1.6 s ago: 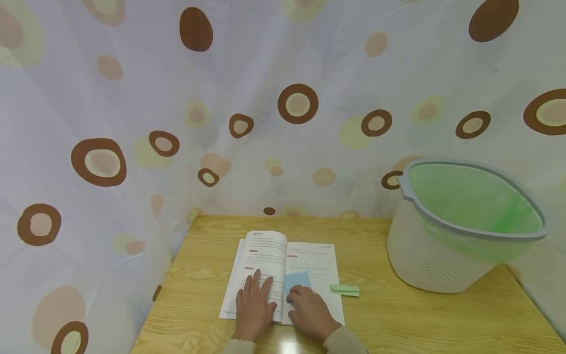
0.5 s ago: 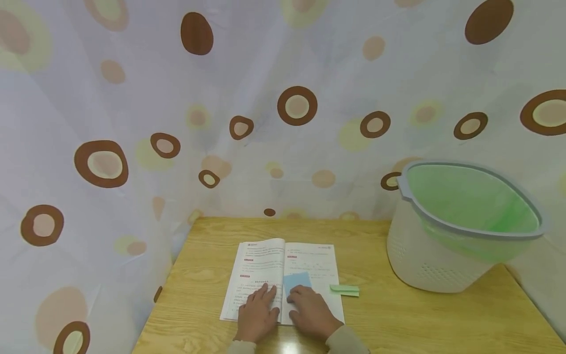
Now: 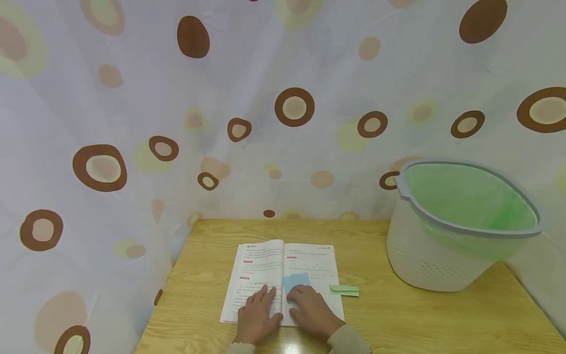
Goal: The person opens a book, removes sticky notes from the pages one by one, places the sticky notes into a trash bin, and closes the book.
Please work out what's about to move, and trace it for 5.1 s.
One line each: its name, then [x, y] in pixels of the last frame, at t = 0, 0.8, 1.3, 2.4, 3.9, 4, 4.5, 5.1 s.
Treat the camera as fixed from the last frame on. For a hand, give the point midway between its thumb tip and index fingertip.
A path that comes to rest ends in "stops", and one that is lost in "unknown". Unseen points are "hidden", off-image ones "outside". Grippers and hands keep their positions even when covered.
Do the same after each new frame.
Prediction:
right hand: [295, 299] [316, 272] [341, 263] [341, 286] stops

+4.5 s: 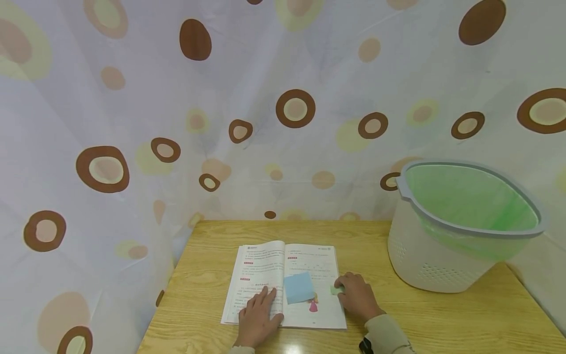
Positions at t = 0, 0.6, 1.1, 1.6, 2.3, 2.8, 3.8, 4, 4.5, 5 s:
folded green sticky note: [341, 290] [340, 289] [342, 286] [347, 261] [398, 225] [440, 200] [465, 202] [466, 201] hidden hidden
right hand: [342, 287] [343, 284] [345, 278] [349, 257] [399, 222] [441, 199] [467, 199] [469, 198] [469, 200] [459, 202]

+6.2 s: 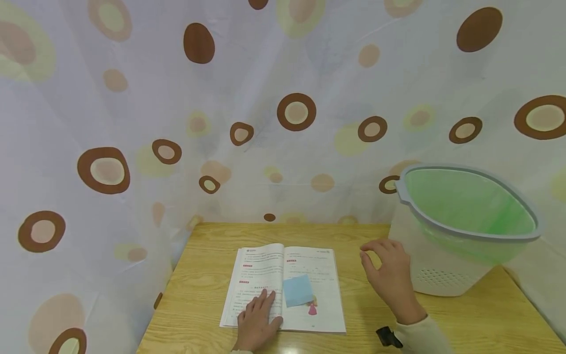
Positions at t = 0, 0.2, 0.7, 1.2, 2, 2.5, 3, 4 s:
right hand: [364, 249] [351, 258] [320, 281] [310, 290] [302, 289] stops

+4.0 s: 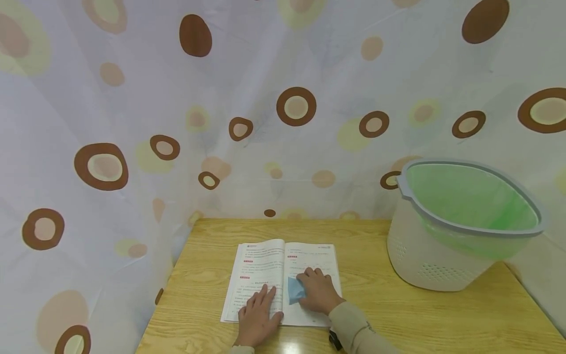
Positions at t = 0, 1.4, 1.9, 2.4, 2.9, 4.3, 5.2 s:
blue sticky note: [298, 289] [313, 265] [370, 222] [485, 197] [475, 201] hidden hidden
right hand: [305, 283] [321, 266] [378, 225] [487, 201] [481, 205] [472, 208] [359, 259]

